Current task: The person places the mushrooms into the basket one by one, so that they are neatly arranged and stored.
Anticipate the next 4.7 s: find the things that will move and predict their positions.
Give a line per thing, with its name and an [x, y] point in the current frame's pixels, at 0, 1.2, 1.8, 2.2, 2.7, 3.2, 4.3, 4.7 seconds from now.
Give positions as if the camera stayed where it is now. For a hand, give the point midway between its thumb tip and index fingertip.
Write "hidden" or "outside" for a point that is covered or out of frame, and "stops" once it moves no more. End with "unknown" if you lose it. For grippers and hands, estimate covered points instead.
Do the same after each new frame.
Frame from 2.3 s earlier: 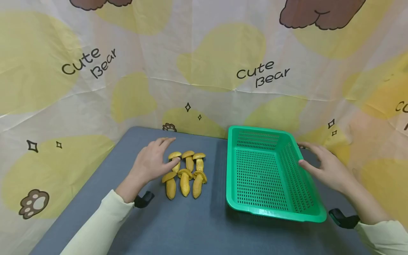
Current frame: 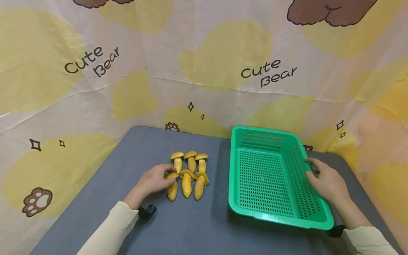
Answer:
yellow mushroom: [172, 187] [190, 175] [204, 163] [220, 154] [236, 148] [247, 147] [247, 155] [246, 157]
left hand: [174, 176] [190, 166] [205, 154] [221, 145] [238, 139] [249, 138] [252, 148] [250, 150]

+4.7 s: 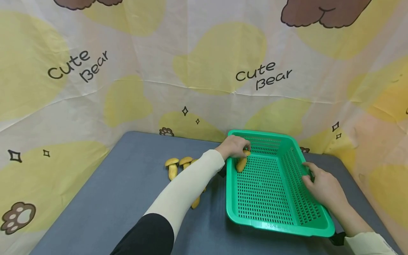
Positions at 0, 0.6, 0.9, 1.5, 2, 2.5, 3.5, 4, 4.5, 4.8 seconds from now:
left hand: [246, 154] [246, 152] [246, 152] [246, 151] [249, 145] [238, 145] [204, 166] [189, 175] [184, 179] [183, 180]

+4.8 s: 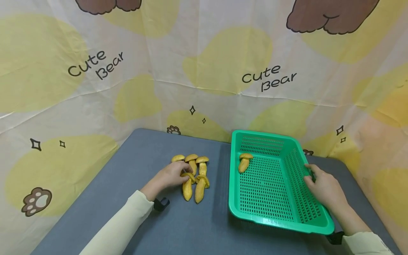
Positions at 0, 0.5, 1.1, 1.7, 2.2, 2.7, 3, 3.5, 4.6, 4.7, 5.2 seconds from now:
yellow mushroom: [187, 186] [187, 186] [187, 185] [190, 179] [197, 174] [206, 168] [213, 163] [226, 157] [254, 151] [256, 152] [266, 154]
left hand: [189, 176] [189, 175] [189, 174] [191, 167] [197, 162] [206, 157] [213, 153] [225, 146] [252, 141] [255, 141] [266, 144]

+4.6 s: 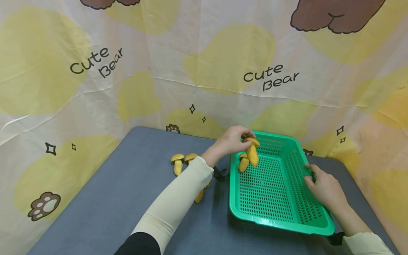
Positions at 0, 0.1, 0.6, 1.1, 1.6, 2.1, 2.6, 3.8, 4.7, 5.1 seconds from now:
yellow mushroom: [252, 152] [255, 152] [265, 155] [267, 159] [267, 162] [262, 163] stops
left hand: [252, 141] [255, 141] [266, 144] [268, 149] [268, 153] [264, 154] [263, 154] [267, 154] [259, 145] [244, 141]

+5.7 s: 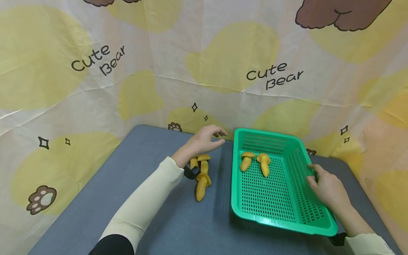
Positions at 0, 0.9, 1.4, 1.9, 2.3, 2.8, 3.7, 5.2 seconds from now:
left hand: [224, 139] [210, 159] [207, 170] [206, 174] [206, 176] [205, 177] [205, 177] [206, 173]

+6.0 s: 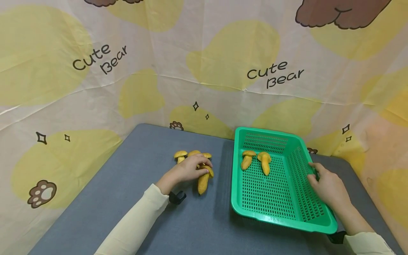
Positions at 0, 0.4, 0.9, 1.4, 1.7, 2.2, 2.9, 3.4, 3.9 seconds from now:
yellow mushroom: [203, 180] [205, 172] [207, 164] [210, 162] [215, 159] [219, 155] [230, 153] [239, 152] [251, 153]
left hand: [208, 170] [207, 162] [208, 154] [211, 150] [215, 147] [219, 144] [230, 140] [241, 140] [252, 141]

